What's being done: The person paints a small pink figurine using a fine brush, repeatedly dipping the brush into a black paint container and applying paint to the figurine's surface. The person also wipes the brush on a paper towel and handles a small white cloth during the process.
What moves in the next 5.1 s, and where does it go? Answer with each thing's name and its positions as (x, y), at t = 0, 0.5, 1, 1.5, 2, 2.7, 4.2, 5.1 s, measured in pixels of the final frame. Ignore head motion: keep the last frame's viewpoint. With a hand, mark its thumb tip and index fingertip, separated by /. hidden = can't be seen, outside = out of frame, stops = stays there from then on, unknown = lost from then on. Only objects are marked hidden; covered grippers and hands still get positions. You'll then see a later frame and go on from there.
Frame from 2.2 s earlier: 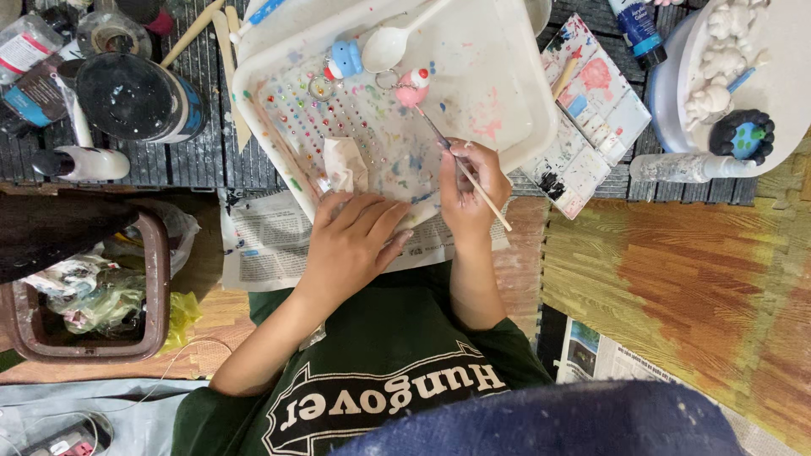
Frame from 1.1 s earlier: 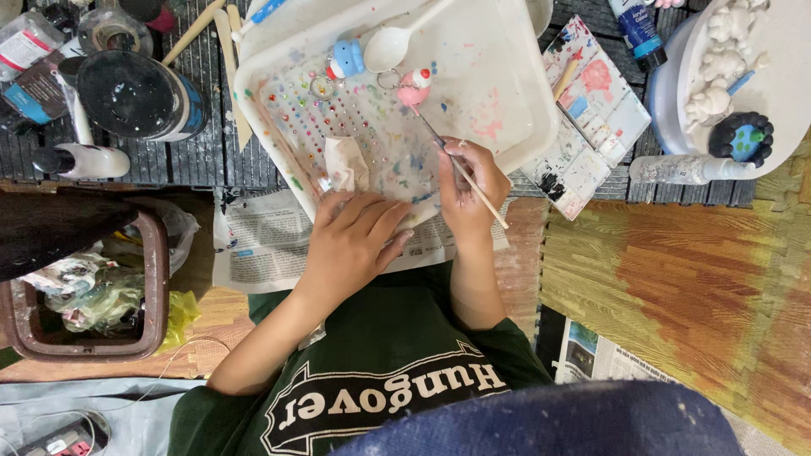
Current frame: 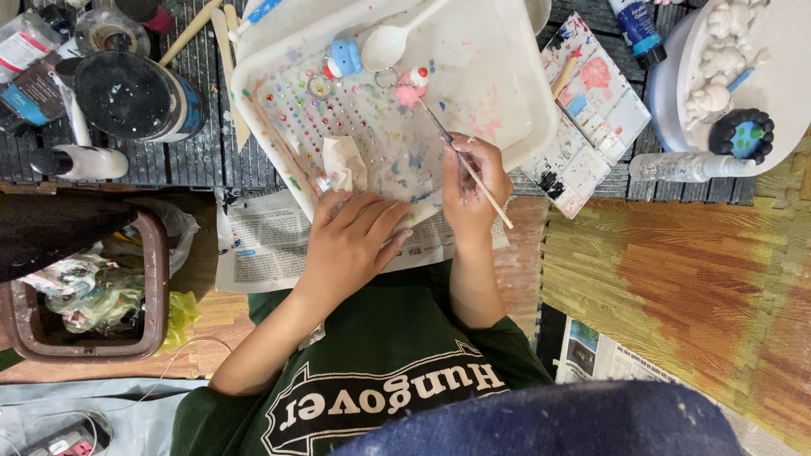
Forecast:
fine wooden-handled paintbrush: (465, 162) (465, 162) (465, 162) (471, 162) (656, 104) (641, 90) (475, 153) (525, 131)
left hand: (406, 231)/(403, 203) (405, 231)/(402, 203) (405, 231)/(402, 203) (406, 230)/(403, 202) (405, 227)/(405, 201) (404, 227)/(405, 201) (402, 230)/(400, 202) (388, 231)/(384, 209)
right hand: (450, 147)/(462, 142) (451, 147)/(461, 142) (451, 147)/(463, 142) (461, 152)/(472, 146) (638, 86)/(646, 87) (628, 78)/(635, 77) (456, 138)/(468, 133) (511, 120)/(512, 100)

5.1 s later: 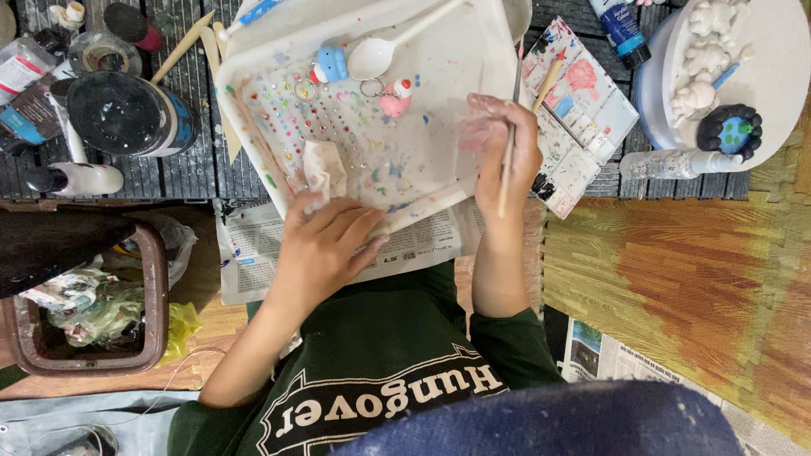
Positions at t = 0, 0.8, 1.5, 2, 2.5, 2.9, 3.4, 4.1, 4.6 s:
fine wooden-handled paintbrush: (511, 133) (442, 140) (483, 144) (551, 200) (525, 220) (438, 232) (440, 233) (508, 185) (425, 173)
crumpled white paper towel: (324, 170) (324, 170) (324, 170) (316, 179) (320, 208) (382, 226) (380, 228) (309, 212) (361, 229)
paint-stained white plastic tray: (376, 114) (369, 110) (371, 115) (371, 115) (366, 130) (367, 135) (367, 135) (376, 118) (381, 117)
left hand: (381, 237)/(375, 214) (367, 233)/(362, 210) (370, 236)/(367, 213) (336, 218)/(319, 176) (326, 234)/(317, 219) (370, 251)/(367, 235) (379, 251)/(377, 232) (313, 218)/(304, 201) (361, 239)/(356, 220)
right hand: (497, 123)/(497, 103) (426, 137)/(429, 133) (462, 128)/(464, 122) (552, 198)/(536, 183) (506, 203)/(499, 192) (393, 242)/(413, 222) (396, 237)/(418, 224) (492, 168)/(484, 156) (407, 166)/(414, 142)

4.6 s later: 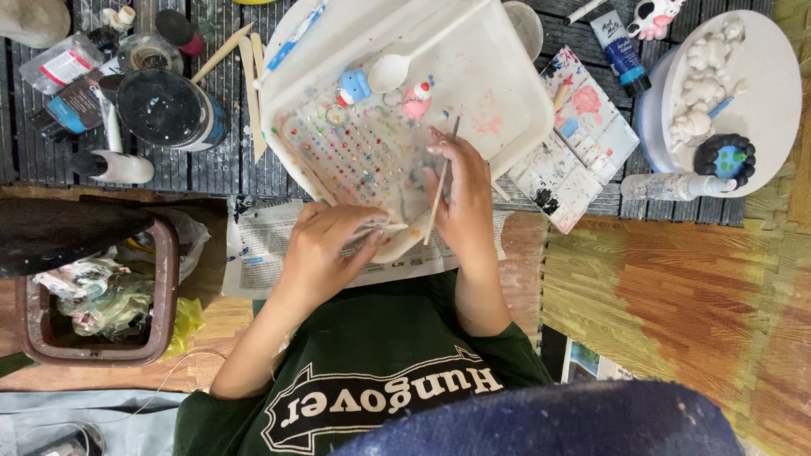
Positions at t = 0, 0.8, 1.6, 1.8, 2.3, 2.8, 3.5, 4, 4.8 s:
fine wooden-handled paintbrush: (444, 177) (473, 192) (462, 183) (482, 189) (475, 179) (520, 194) (634, 154) (627, 161) (616, 167)
crumpled white paper towel: (376, 229) (325, 211) (338, 214) (340, 214) (342, 214) (342, 209) (341, 202) stops
paint-stained white plastic tray: (408, 122) (393, 131) (395, 123) stops
left hand: (380, 235)/(378, 216) (332, 210)/(328, 194) (345, 215)/(343, 200) (348, 216)/(344, 199) (348, 216)/(345, 197) (346, 210)/(343, 193) (349, 205)/(344, 189) stops
right hand: (426, 170)/(436, 147) (457, 173)/(459, 166) (444, 162)/(443, 148) (459, 166)/(455, 154) (456, 165)/(459, 156) (498, 174)/(511, 173) (643, 150)/(636, 154) (634, 156)/(632, 157) (613, 169)/(617, 165)

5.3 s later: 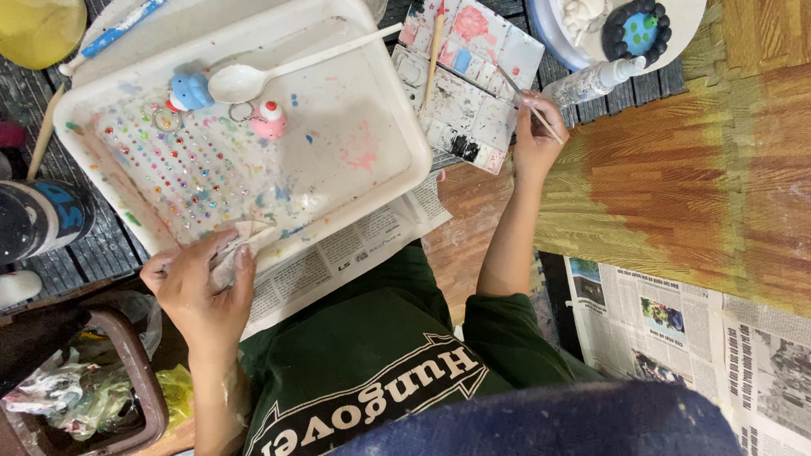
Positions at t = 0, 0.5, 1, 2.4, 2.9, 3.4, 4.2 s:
fine wooden-handled paintbrush: (526, 100) (542, 101) (535, 99) (355, 170) stops
crumpled white paper towel: (241, 247) (241, 246) (241, 247) (262, 257) stops
left hand: (245, 246)/(229, 240) (246, 248)/(231, 241) (247, 247)/(233, 242) (270, 259)/(250, 246) stops
right hand: (524, 106)/(526, 100) (540, 102)/(544, 95) (535, 98)/(538, 97) (361, 172)/(366, 166) stops

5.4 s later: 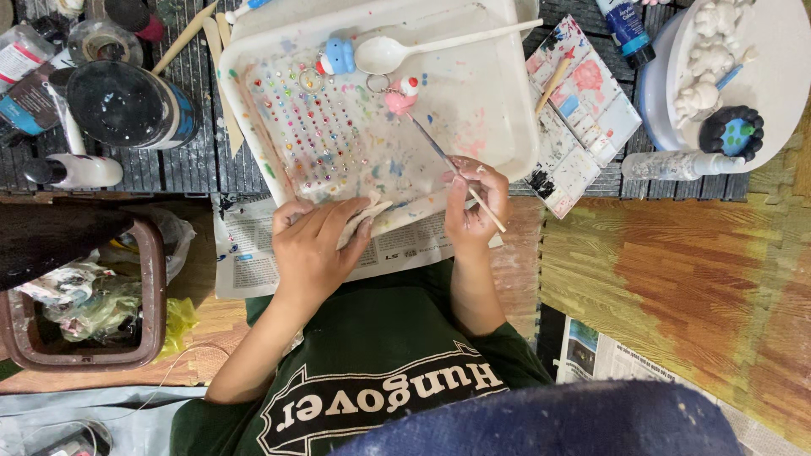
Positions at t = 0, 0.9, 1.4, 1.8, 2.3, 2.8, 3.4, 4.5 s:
fine wooden-handled paintbrush: (456, 172) (451, 169) (456, 172) (457, 171) (458, 172) (457, 173) (521, 176) (512, 199)
crumpled white paper towel: (362, 217) (363, 217) (362, 216) (363, 217) (363, 217) (363, 216) (342, 212) (293, 217)
left hand: (366, 219)/(360, 202) (367, 221)/(360, 202) (366, 222)/(359, 203) (367, 220)/(360, 203) (367, 222)/(360, 203) (368, 221)/(361, 202) (342, 217)/(336, 198) (309, 217)/(287, 213)
right hand: (458, 176)/(468, 170) (455, 173)/(463, 167) (457, 174)/(466, 168) (460, 176)/(469, 168) (461, 172)/(467, 167) (458, 175)/(467, 169) (529, 190)/(535, 179) (519, 197)/(527, 196)

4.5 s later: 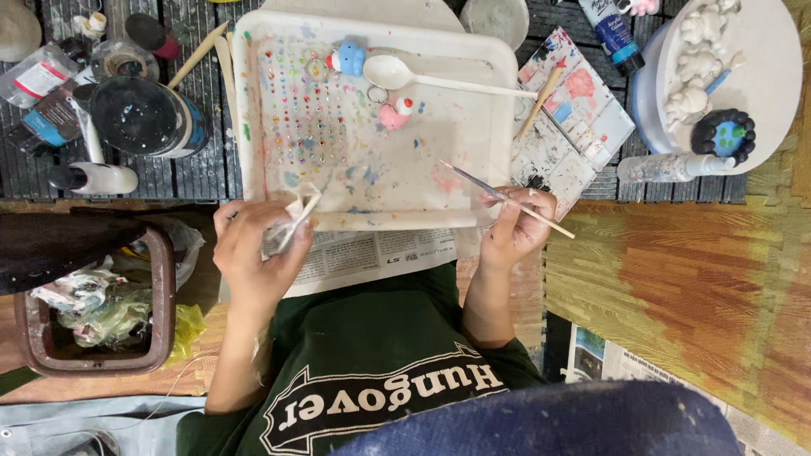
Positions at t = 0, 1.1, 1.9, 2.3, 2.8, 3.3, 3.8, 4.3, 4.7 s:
fine wooden-handled paintbrush: (507, 200) (485, 164) (384, 192) (402, 217) (399, 234) (492, 186) (533, 193) (608, 224) (596, 225)
crumpled white paper towel: (293, 218) (260, 207) (315, 209) (338, 212) (315, 206) (312, 187) (381, 225) (413, 208) (407, 213)
paint-stained white plastic tray: (376, 124) (376, 124) (376, 124) (376, 124) (376, 124) (376, 124) (381, 130) (393, 121) (393, 121)
left hand: (309, 219)/(287, 214) (257, 205)/(217, 174) (291, 205)/(293, 175) (317, 213)/(309, 193) (298, 204)/(290, 204) (300, 201)/(280, 179) (370, 231)/(372, 207) (393, 223)/(400, 201) (388, 221)/(390, 200)
right hand: (513, 197)/(521, 196) (470, 154)/(483, 148) (411, 194)/(407, 190) (404, 215)/(404, 207) (416, 229)/(413, 220) (523, 191)/(514, 187) (565, 193)/(550, 186) (607, 222)/(608, 216) (598, 220)/(592, 214)

